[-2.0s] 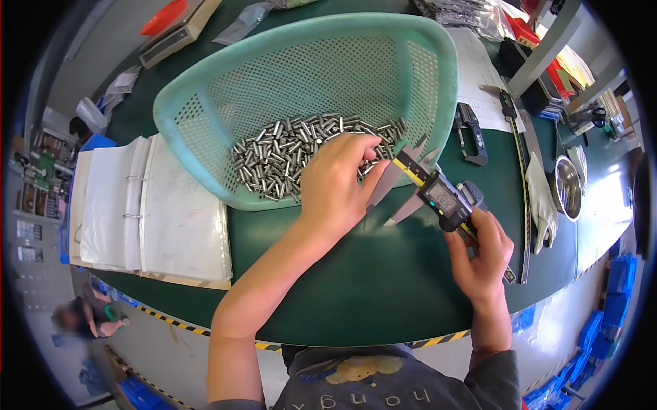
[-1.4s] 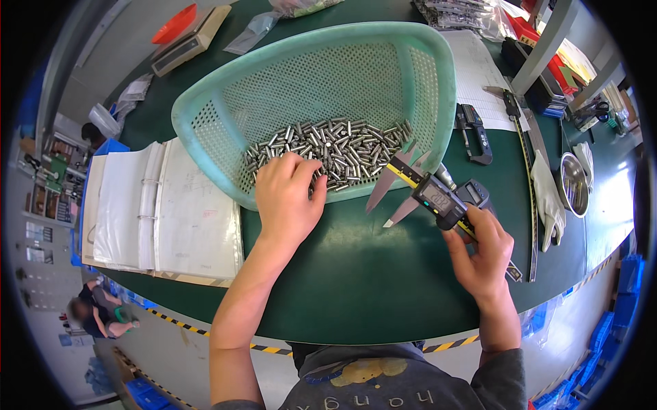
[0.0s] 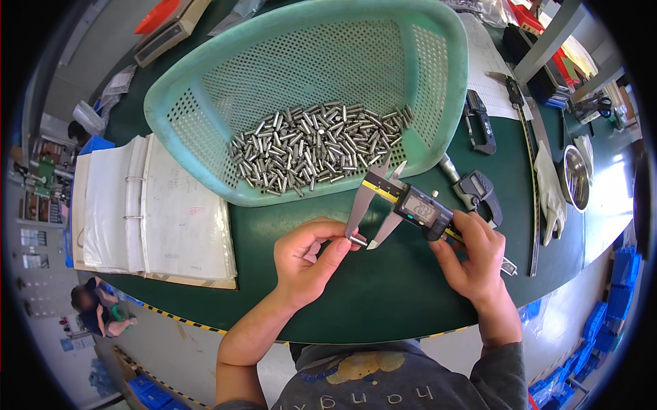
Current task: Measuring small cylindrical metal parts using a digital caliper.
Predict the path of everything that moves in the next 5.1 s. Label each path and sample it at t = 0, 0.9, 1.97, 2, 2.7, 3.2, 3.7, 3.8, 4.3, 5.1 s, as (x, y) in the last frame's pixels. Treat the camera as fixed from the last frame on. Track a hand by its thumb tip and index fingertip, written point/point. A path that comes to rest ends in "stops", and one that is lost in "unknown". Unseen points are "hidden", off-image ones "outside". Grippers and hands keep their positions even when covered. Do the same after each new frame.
digital caliper: (421, 210) (418, 210) (460, 183) (461, 182) (444, 183) (436, 196) (427, 204) (428, 203) (424, 206) (424, 198)
small steel pin: (358, 242) (357, 247) (364, 206) (368, 193) hidden hidden hidden hidden hidden hidden
small steel pin: hidden hidden hidden hidden hidden (351, 218) (361, 237) (360, 237) (361, 240) (353, 230)
left hand: (346, 244)/(352, 232) (344, 249)/(349, 237) (361, 210)/(363, 196) (365, 200)/(367, 186) (307, 169)/(309, 160) (336, 220)/(344, 208) (341, 240)/(352, 227) (341, 241)/(352, 228) (343, 243)/(352, 228) (347, 234)/(340, 222)
right hand: (433, 239)/(448, 216) (428, 242)/(447, 221) (460, 221)/(475, 198) (461, 221)/(477, 198) (452, 219)/(468, 198) (443, 228)/(458, 202) (435, 237)/(449, 212) (435, 236)/(450, 211) (434, 236)/(451, 219) (432, 235)/(450, 212)

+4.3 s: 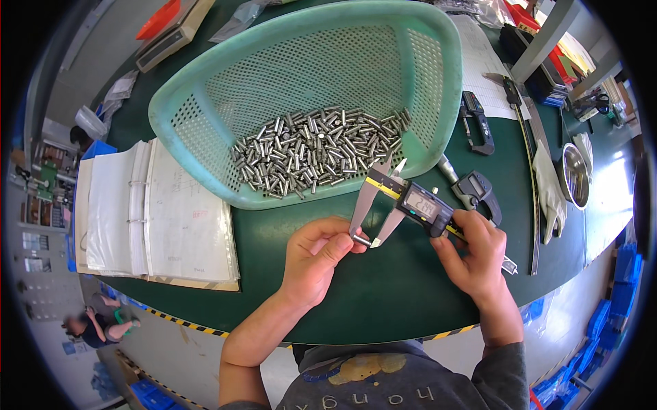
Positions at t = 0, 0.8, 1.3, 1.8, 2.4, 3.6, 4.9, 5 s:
digital caliper: (424, 207) (424, 199) (447, 188) (433, 190) (432, 192) (416, 210) (444, 184) (443, 184)
small steel pin: hidden hidden hidden (315, 187) (315, 178) (356, 242) hidden hidden
left hand: (344, 244)/(353, 229) (348, 235)/(341, 223) (302, 157)/(302, 147) (308, 195)/(306, 188) (309, 186)/(307, 180) (345, 247)/(343, 232) (281, 180)/(279, 174) (285, 179)/(283, 172)
right hand: (434, 236)/(450, 219) (432, 236)/(450, 212) (455, 223)/(473, 202) (444, 223)/(461, 201) (442, 224)/(459, 203) (423, 244)/(448, 223) (453, 220)/(472, 198) (452, 220)/(470, 197)

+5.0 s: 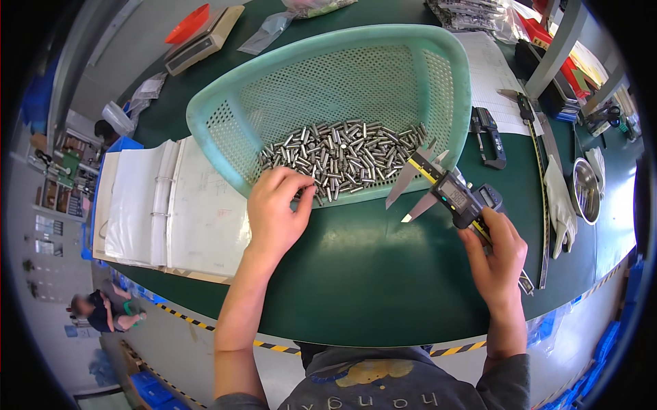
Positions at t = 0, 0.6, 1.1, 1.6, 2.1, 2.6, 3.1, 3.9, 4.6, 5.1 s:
digital caliper: (456, 197) (446, 205) (439, 219) (433, 222) (426, 219) (467, 195) (455, 198) (436, 215) (426, 221) (460, 194)
small steel pin: hidden (341, 201) (374, 248) (373, 251) (370, 246) hidden hidden hidden hidden hidden
small steel pin: hidden hidden hidden hidden hidden hidden (316, 151) (375, 241) (369, 248) (379, 198)
left hand: (308, 186)/(306, 179) (337, 205)/(332, 196) (366, 253)/(358, 220) (366, 257)/(358, 223) (364, 251)/(360, 234) (371, 175)/(366, 156) (313, 164)/(314, 155) (361, 240)/(371, 231) (359, 255)/(361, 232) (379, 203)/(371, 190)
right hand: (463, 231)/(481, 210) (455, 237)/(472, 214) (445, 250)/(460, 222) (442, 252)/(463, 236) (441, 250)/(460, 230) (472, 228)/(488, 212) (463, 231)/(479, 214) (444, 247)/(462, 227) (434, 256)/(461, 239) (459, 233)/(479, 210)

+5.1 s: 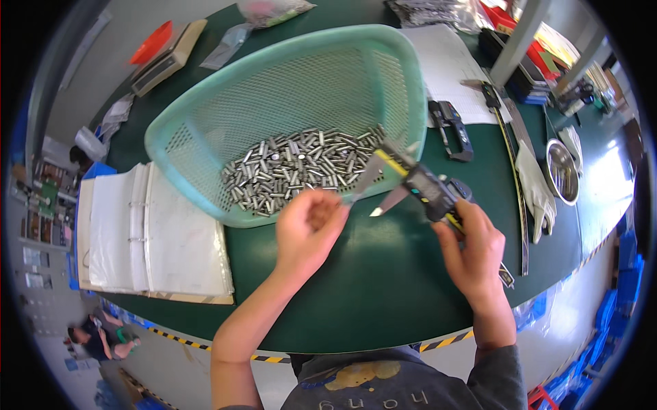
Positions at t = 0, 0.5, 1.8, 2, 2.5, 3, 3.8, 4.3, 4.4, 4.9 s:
digital caliper: (428, 191) (423, 192) (400, 227) (399, 229) (396, 231) (387, 235) (386, 236) (391, 228) (404, 218) (396, 239)
small steel pin: hidden hidden (342, 264) (342, 265) (339, 269) (338, 271) (338, 272) (340, 266) (327, 264) (295, 267)
left hand: (347, 208)/(337, 195) (278, 163)/(274, 158) (340, 269)/(324, 221) (337, 270)/(321, 222) (336, 273)/(324, 228) (334, 278)/(331, 265) (332, 281)/(328, 264) (333, 272)/(330, 259) (321, 266)/(319, 258) (283, 272)/(293, 262)
right hand: (431, 230)/(449, 205) (436, 224)/(450, 203) (414, 253)/(421, 224) (413, 255)/(420, 226) (411, 257)/(426, 235) (406, 261)/(424, 239) (403, 263)/(424, 241) (409, 253)/(422, 226) (414, 247)/(426, 221) (407, 263)/(424, 245)

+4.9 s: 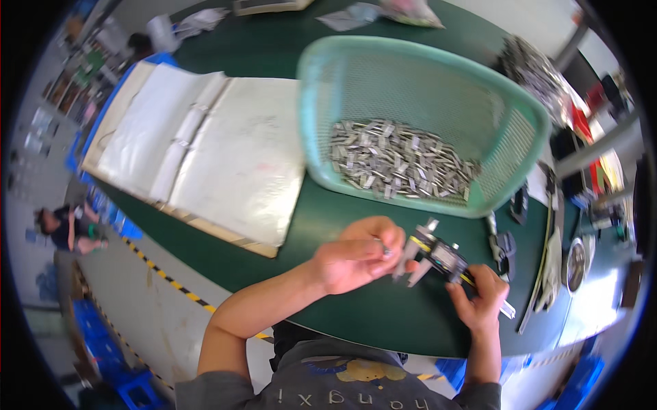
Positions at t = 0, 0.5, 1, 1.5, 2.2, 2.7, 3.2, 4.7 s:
digital caliper: (446, 259) (478, 238) (484, 254) (439, 240) (446, 299) (444, 249) (434, 249) (421, 248)
small steel pin: (385, 249) (396, 262) (405, 237) (390, 226) (387, 244) (387, 250) (383, 247) (378, 256)
left hand: (375, 249)/(381, 243) (386, 258)/(396, 255) (408, 244)/(407, 235) (386, 231)/(389, 220) (382, 251)/(386, 238) (382, 254)/(384, 243) (379, 251)/(380, 239) (374, 259)/(374, 249)
right hand: (447, 284)/(465, 274) (476, 262)/(489, 264) (474, 277)/(496, 267) (443, 266)/(480, 269) (441, 287)/(478, 268) (444, 274)/(471, 233) (436, 277)/(458, 240) (427, 277)/(455, 267)

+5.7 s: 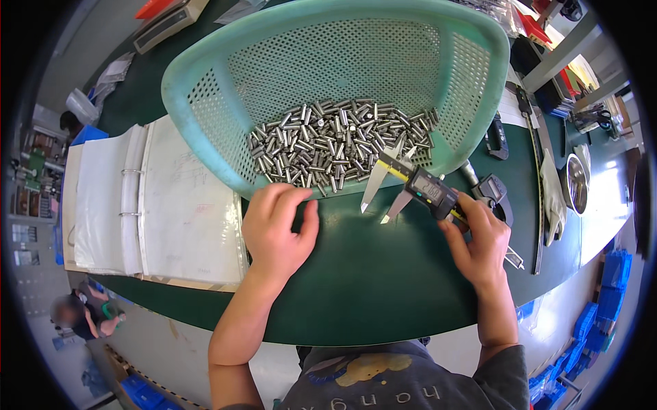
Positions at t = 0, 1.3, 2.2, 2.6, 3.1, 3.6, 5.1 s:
digital caliper: (430, 191) (418, 213) (406, 217) (414, 215) (412, 218) (472, 166) (417, 214)
left hand: (308, 203)/(308, 194) (347, 249)/(350, 234) (348, 256)/(347, 240) (351, 253)/(353, 236) (352, 258)/(354, 236) (325, 211)/(321, 195) (351, 252)/(340, 208)
right hand: (442, 221)/(456, 192) (429, 242)/(445, 217) (424, 246)/(443, 226) (427, 243)/(442, 221) (425, 246)/(447, 229) (471, 198)/(489, 182) (430, 242)/(444, 221)

